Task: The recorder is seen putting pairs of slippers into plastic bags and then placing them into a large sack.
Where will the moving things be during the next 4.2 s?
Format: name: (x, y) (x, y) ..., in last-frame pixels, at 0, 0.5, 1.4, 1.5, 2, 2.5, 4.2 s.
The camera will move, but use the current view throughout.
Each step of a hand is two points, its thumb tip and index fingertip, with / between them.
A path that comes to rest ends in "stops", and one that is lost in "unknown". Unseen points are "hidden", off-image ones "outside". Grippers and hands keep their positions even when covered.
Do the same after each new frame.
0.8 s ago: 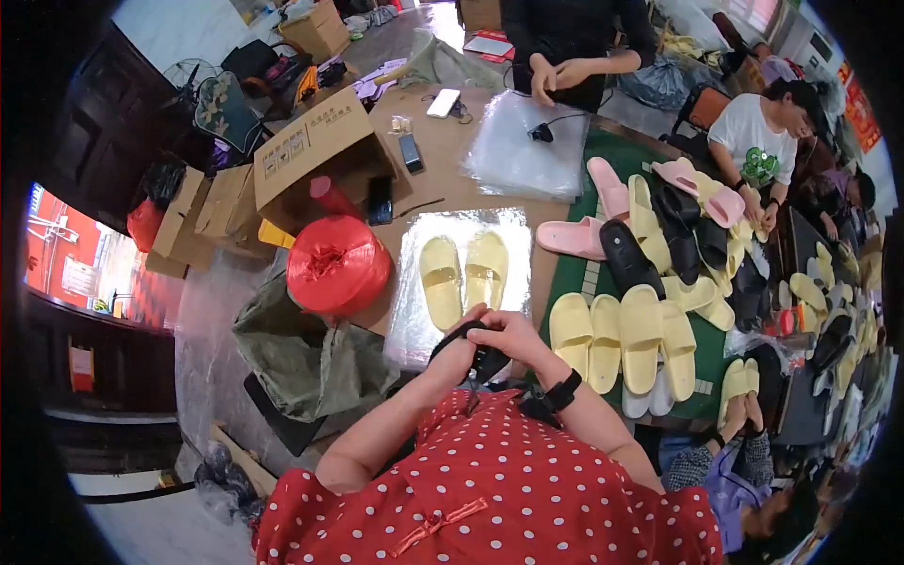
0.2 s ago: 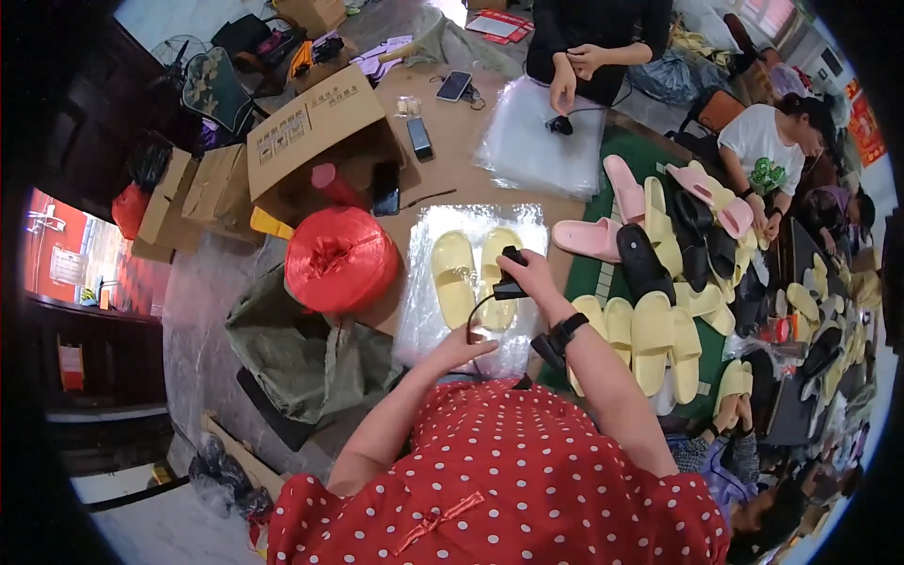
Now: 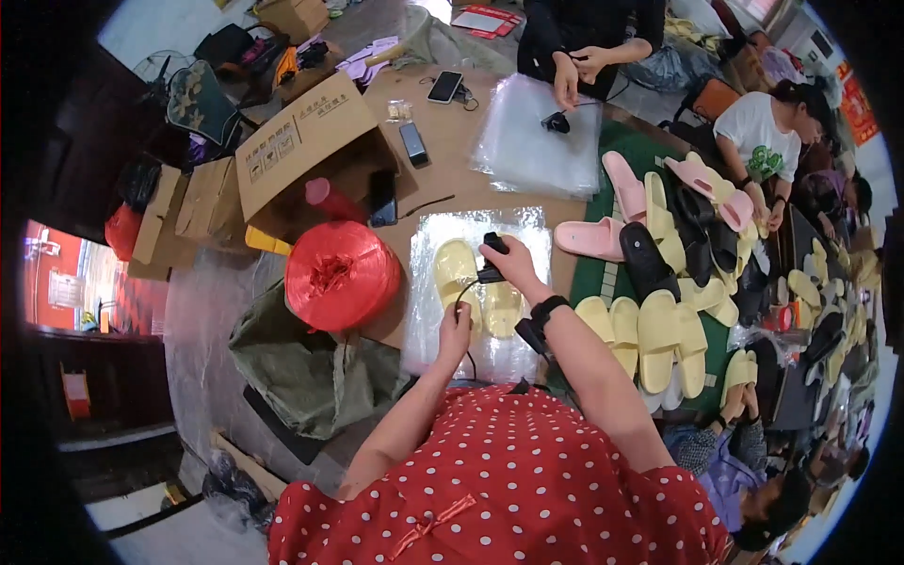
black wrist camera with strap and cable: (492, 267) (474, 231) stops
black wrist camera with strap and cable: (533, 333) (523, 324) (519, 325) (532, 333) (548, 293) (557, 337) (557, 337)
left hand: (467, 305)/(467, 308) (492, 293)/(479, 270) (524, 293)/(525, 289) (545, 297)/(547, 292) (545, 267)/(531, 257) (446, 405)/(447, 393) (393, 423)/(401, 429)
right hand: (481, 248)/(491, 251) (502, 230)/(511, 225) (511, 290)/(514, 282) (536, 293)/(539, 284) (526, 373)/(519, 365) (492, 385)/(495, 380) (613, 330)/(612, 330)

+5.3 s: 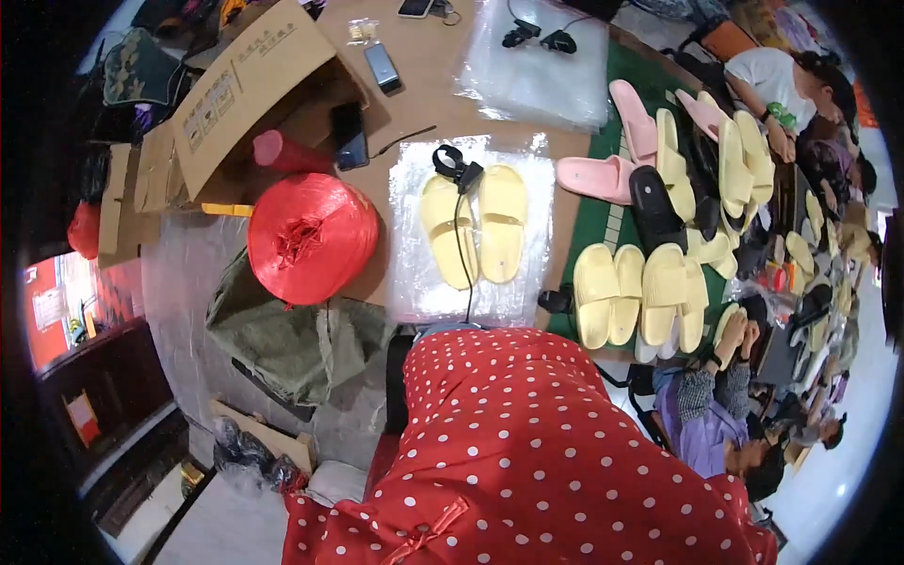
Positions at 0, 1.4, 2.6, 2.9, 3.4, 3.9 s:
black wrist camera with strap and cable: (465, 175) hidden hidden hidden hidden (516, 285)
black wrist camera with strap and cable: (555, 299) (555, 299) (555, 299) (555, 299) (574, 280) (552, 205)
black waist pouch with red trim and cables: hidden hidden hidden (640, 407) (669, 365) (647, 212)
left hand: (395, 413)/(393, 411) (395, 407)/(400, 409) (424, 368)/(416, 358) (545, 325)/(547, 302) (563, 294)/(561, 278) (544, 222)/(545, 207)
right hand: (620, 435)/(624, 448) (613, 452)/(617, 465) (615, 463)/(620, 476) (651, 479)/(648, 491) (763, 479)/(756, 489) (721, 285)/(732, 301)

